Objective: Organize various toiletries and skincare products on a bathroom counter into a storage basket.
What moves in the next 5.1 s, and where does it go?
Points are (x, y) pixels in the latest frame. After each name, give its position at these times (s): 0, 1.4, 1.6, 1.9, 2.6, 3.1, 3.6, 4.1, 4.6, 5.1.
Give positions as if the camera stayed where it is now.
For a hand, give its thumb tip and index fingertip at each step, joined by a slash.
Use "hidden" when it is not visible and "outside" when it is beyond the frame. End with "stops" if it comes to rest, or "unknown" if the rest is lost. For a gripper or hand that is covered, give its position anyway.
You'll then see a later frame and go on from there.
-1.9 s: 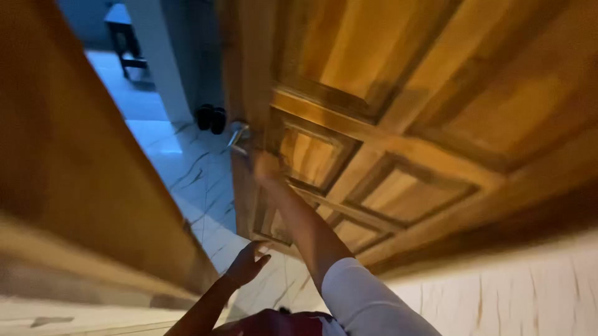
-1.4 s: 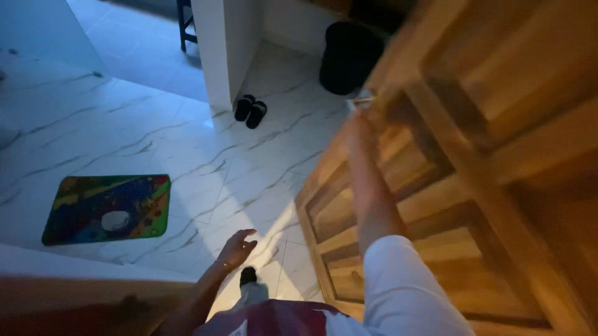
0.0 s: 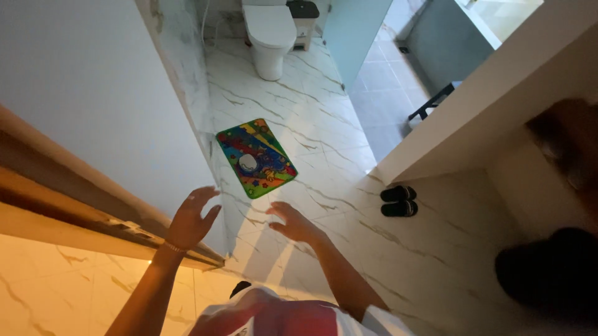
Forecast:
right hand: (270, 226)/(267, 213) (257, 273)/(257, 273) (204, 277)/(203, 274) (139, 288)/(142, 284) (149, 311)/(149, 306) (225, 296)/(224, 292) (352, 319)/(348, 315) (437, 263)/(433, 262) (511, 268)/(507, 266) outside

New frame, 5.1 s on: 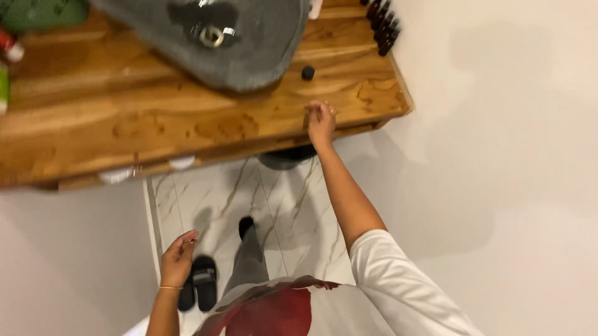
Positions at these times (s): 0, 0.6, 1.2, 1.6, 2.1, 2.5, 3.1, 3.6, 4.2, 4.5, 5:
small black round jar: (307, 73) (370, 74) (394, 69) stops
left hand: (192, 241)/(195, 232) (167, 67)/(172, 64) (149, 45)/(153, 39) (133, 74)/(136, 68) (146, 61)/(150, 54) (143, 70)/(146, 63) (193, 2)/outside (180, 38)/(185, 32) (188, 42)/(192, 36) (177, 61)/(182, 55) (187, 29)/(190, 25)
right hand: (310, 109)/(308, 105) (365, 71)/(373, 62) outside outside outside outside outside outside outside outside outside

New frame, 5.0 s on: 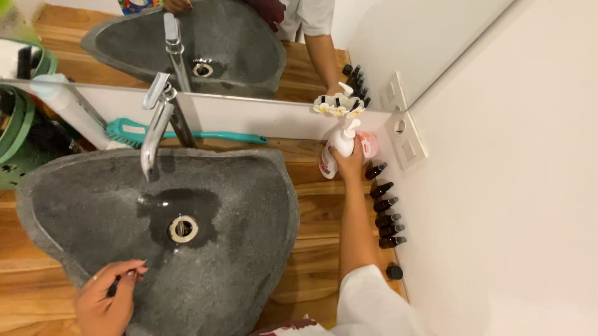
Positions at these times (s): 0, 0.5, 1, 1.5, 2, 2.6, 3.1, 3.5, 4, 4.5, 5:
white pump bottle: (337, 151) (195, 198) outside outside outside outside stops
left hand: (130, 269)/(138, 262) (189, 271)/(148, 243) (2, 313)/outside outside outside outside outside outside outside outside outside
right hand: (333, 148)/(359, 131) (183, 195)/(203, 150) outside outside outside outside outside outside outside outside outside

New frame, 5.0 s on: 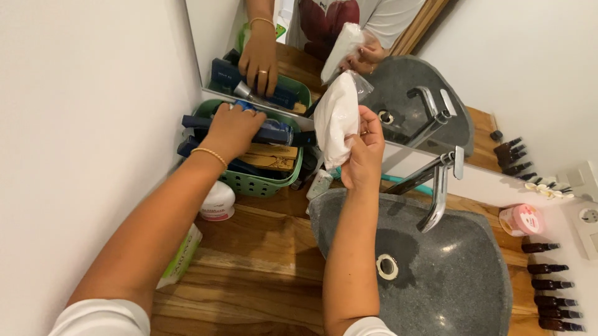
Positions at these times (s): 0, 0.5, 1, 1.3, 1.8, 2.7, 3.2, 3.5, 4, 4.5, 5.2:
white pump bottle: (218, 202) (218, 202) (218, 202) (218, 202) (218, 202) (218, 202) (218, 202) (218, 202) (208, 209) (248, 238) outside
white tissue pack: (336, 119) (340, 121) (334, 124) (334, 125) (338, 128) (335, 127) (321, 129) (270, 133) (264, 142) stops
green and white cotton pack: (182, 256) (182, 256) (182, 256) (182, 256) (182, 256) (182, 256) (182, 256) (182, 256) (193, 264) (244, 298) outside
long navy box: (245, 129) (228, 126) (229, 114) (225, 115) (212, 113) (207, 113) (213, 129) stops
slim tan boxes: (271, 156) (271, 156) (290, 136) (289, 134) (287, 122) (280, 109) (288, 133) (293, 147) (300, 168) stops
left hand: (246, 135)/(258, 124) (274, 159)/(295, 142) (276, 150)/(289, 128) (277, 149)/(289, 126) (276, 140)/(293, 111) (269, 130)/(286, 97) (280, 177)/(299, 147) (265, 188)/(266, 178) (194, 286)/(178, 251) (240, 328)/(238, 293) outside
right hand: (345, 133)/(356, 109) (347, 134)/(360, 111) (341, 140)/(352, 112) (339, 140)/(350, 113) (343, 141)/(352, 115) (342, 142)/(349, 116) (326, 146)/(333, 118) (273, 154)/(269, 135) (209, 218)/(206, 190) (255, 245)/(263, 225) outside

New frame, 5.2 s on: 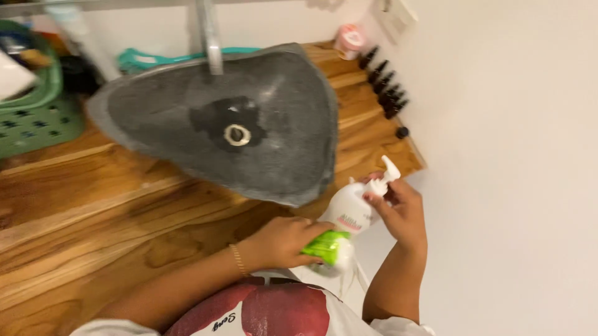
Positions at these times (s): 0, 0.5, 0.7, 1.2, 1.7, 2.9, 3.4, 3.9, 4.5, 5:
white pump bottle: (353, 207) (386, 138) (380, 141) stops
green and white cotton pack: (329, 250) (374, 155) (380, 163) (362, 163) stops
green plastic basket: (36, 103) (36, 103) (36, 103) (36, 103) (36, 103) (36, 103) (36, 103) (36, 103) outside (20, 130)
red toothpaste tube: outside outside outside outside outside (116, 108) (123, 111) (99, 101) stops
small dark bottle with green label: outside outside outside outside hidden (14, 170) (86, 143) (89, 122) stops
left hand: (320, 265)/(333, 228) (371, 165)/(371, 135) (382, 186)/(393, 162) (35, 252)/outside outside (19, 188)/(13, 167) (108, 152)/(92, 140) (34, 150)/(19, 141) (27, 168)/(2, 167) (74, 205)/(59, 191)
right hand: (369, 195)/(371, 178) (397, 128)/(405, 119) (409, 134)/(423, 124) (190, 236)/(178, 228) outside (111, 127)/(136, 102) (129, 139)/(146, 118) (143, 168)/(139, 151) (130, 180)/(127, 164) (88, 156)/(116, 144)

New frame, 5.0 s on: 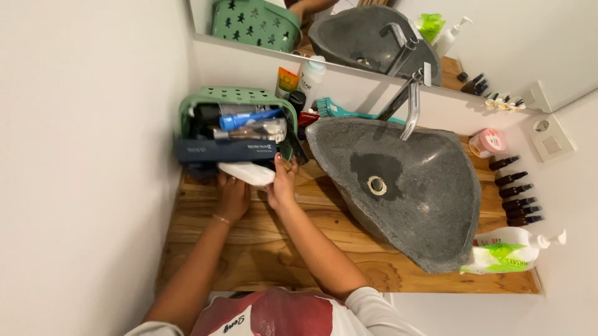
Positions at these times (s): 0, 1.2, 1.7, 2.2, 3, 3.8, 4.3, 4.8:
green plastic basket: (235, 121) (235, 131) (238, 131) (236, 132) (242, 160) (241, 176) (239, 182) (243, 131)
black tube: hidden (318, 262) (354, 231) (312, 221) stops
left hand: (247, 185)/(245, 171) (181, 161)/(189, 156) (198, 157)/(189, 141) (193, 157)/(189, 147) (178, 164)/(186, 157) (174, 177)/(186, 162) (164, 172)/(190, 173) (158, 176)/(189, 171)
right hand: (279, 155)/(290, 153) (299, 154)/(289, 150) (343, 252)/(347, 234) (296, 173)/(304, 158) (317, 169)/(299, 164) (308, 171)/(296, 154) (268, 193)/(289, 160) (271, 145)/(294, 126)

